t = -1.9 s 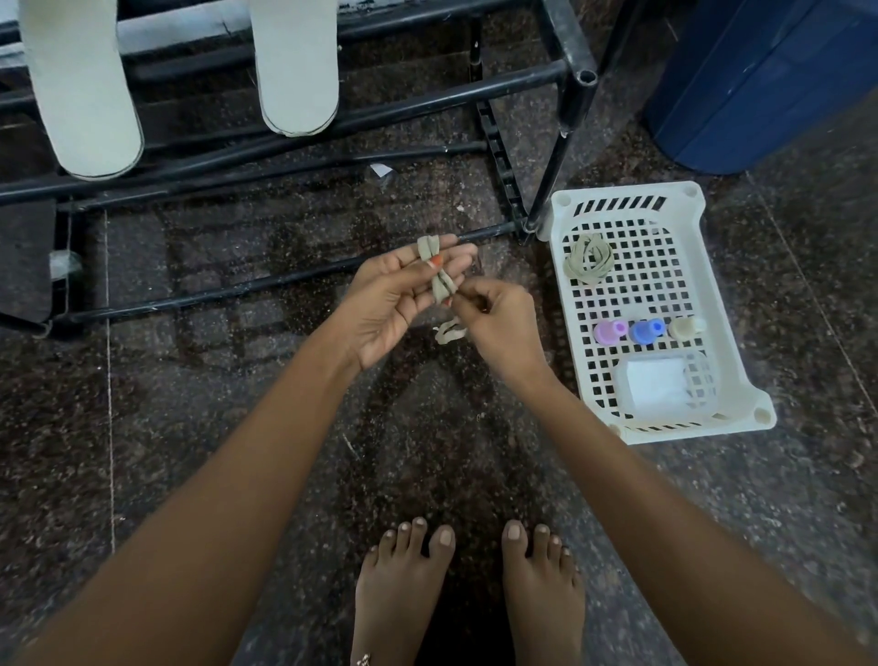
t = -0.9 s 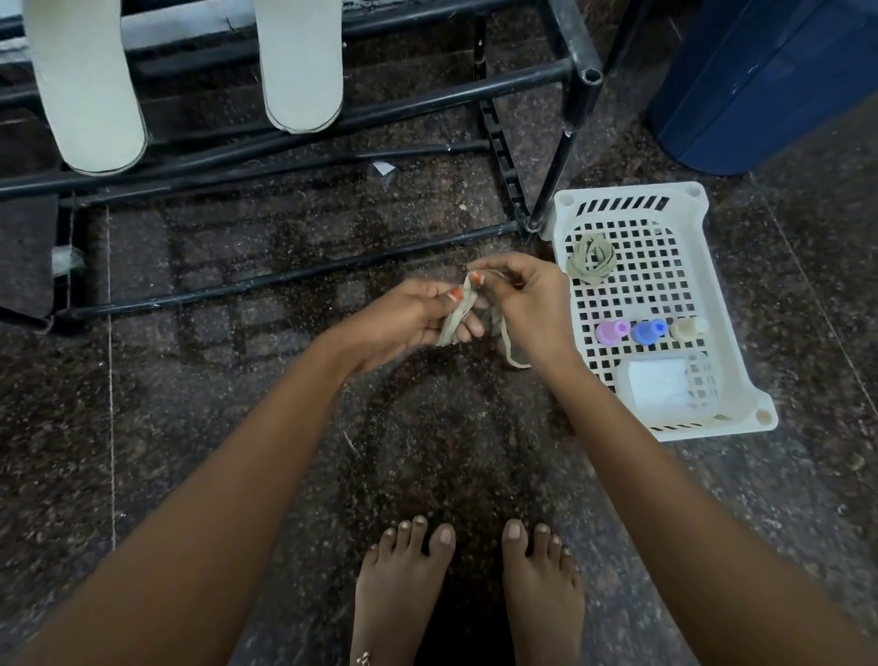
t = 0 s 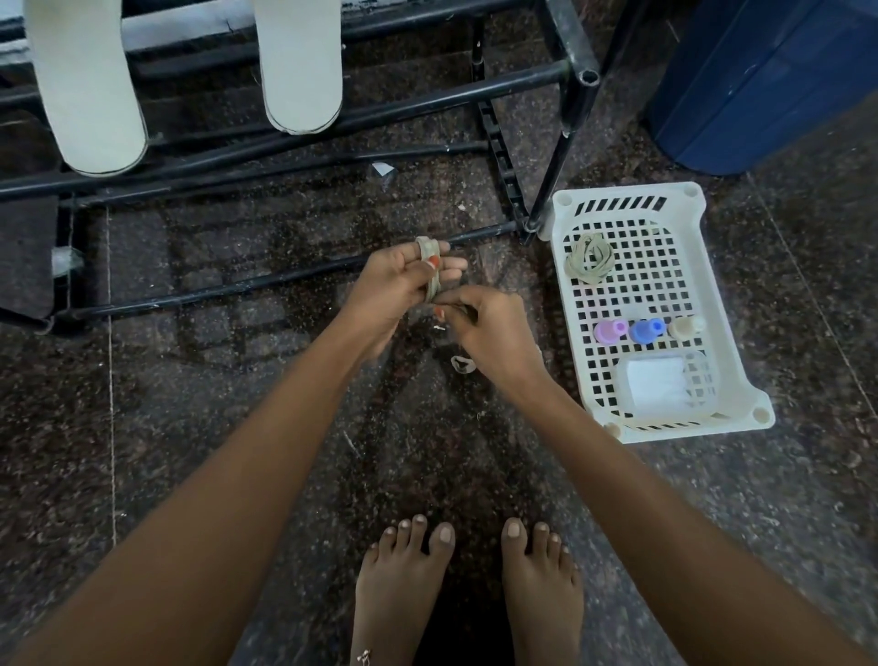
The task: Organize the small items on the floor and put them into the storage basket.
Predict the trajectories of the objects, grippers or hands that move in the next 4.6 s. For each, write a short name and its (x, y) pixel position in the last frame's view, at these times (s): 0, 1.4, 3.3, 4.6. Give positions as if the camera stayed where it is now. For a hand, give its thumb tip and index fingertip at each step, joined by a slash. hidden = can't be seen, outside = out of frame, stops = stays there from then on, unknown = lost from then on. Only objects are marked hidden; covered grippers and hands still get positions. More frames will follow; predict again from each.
beige shoelace: (431, 272) (444, 267) (446, 279) (457, 291)
left hand: (434, 266)/(451, 256) (443, 251)/(469, 239) (404, 501)/(404, 492) (461, 278)/(470, 265)
right hand: (444, 307)/(431, 298) (449, 308)/(441, 319) (464, 287)/(451, 278) (486, 279)/(474, 265)

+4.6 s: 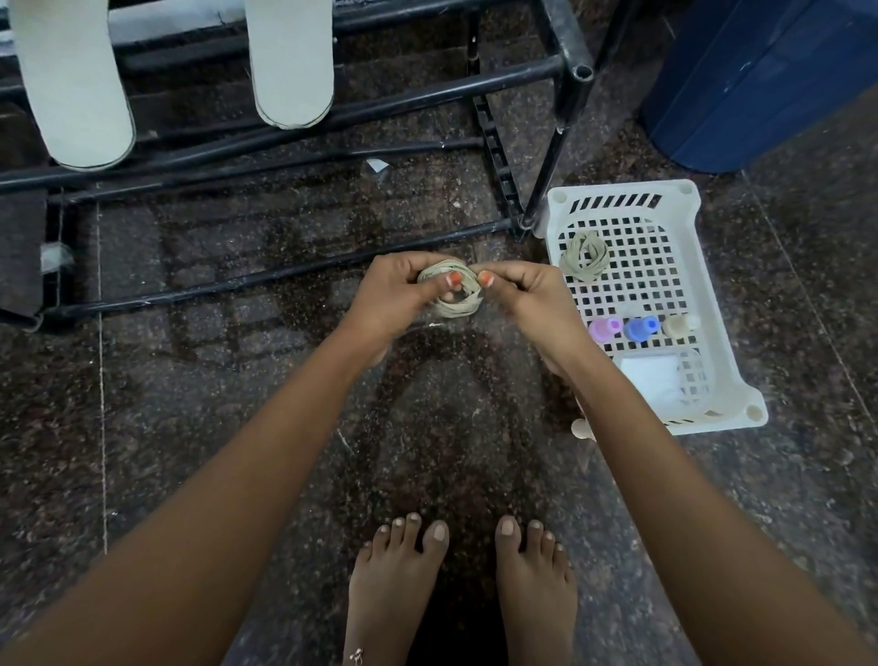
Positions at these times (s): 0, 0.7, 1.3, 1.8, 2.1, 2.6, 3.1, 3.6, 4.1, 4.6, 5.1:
beige shoelace: (451, 288) (454, 287) (457, 292) (453, 290) (458, 285) (473, 290) (510, 281) (593, 271) (661, 247) (654, 248) (656, 252)
left hand: (454, 275)/(464, 262) (458, 275)/(466, 257) (461, 283)/(466, 268) (446, 269)/(459, 269) (453, 265)/(467, 266) (465, 274)/(474, 267) (510, 269)/(511, 252) (582, 272)/(567, 266) (644, 249)/(648, 239) (634, 256)/(638, 236) (617, 254)/(630, 253)
right hand: (480, 276)/(468, 262) (466, 275)/(458, 270) (470, 298)/(476, 274) (469, 300)/(455, 262) (464, 286)/(459, 270) (492, 268)/(505, 270) (519, 269)/(520, 260) (604, 258)/(603, 256) (674, 249)/(662, 248) (668, 245)/(666, 246) (664, 245)/(680, 241)

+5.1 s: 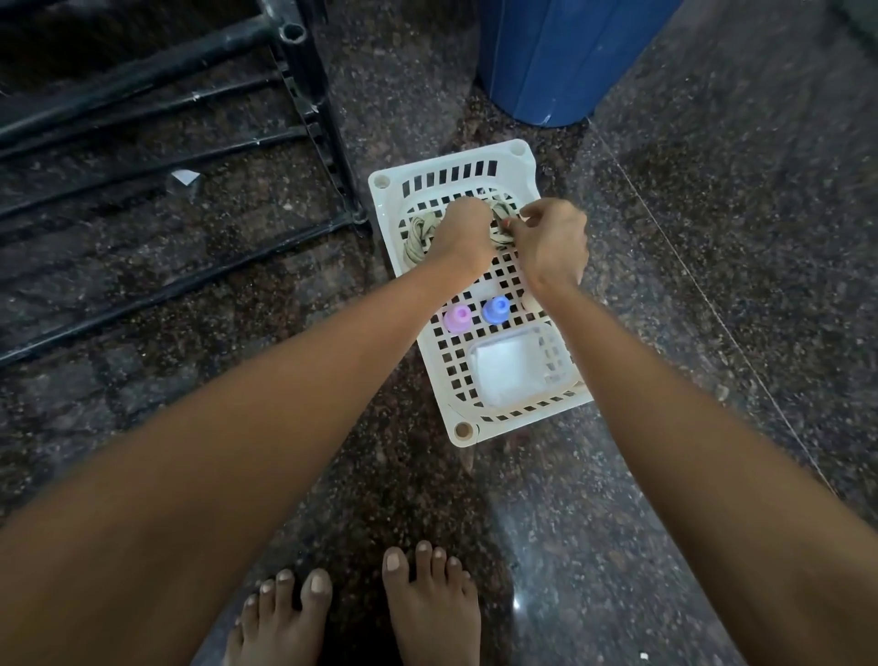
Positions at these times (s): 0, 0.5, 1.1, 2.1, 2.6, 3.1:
white plastic basket: (488, 288) (488, 288) (484, 287) (433, 132) (407, 84) (399, 71)
left hand: (460, 234)/(479, 229) (409, 324)/(414, 306) (445, 390)/(459, 379) (412, 228)/(410, 229) (398, 199)/(400, 197) (406, 201)/(402, 195)
right hand: (508, 214)/(526, 207) (581, 271)/(582, 261) (587, 329)/(588, 316) (536, 169)/(544, 165) (513, 151)/(524, 155) (519, 153)/(528, 149)

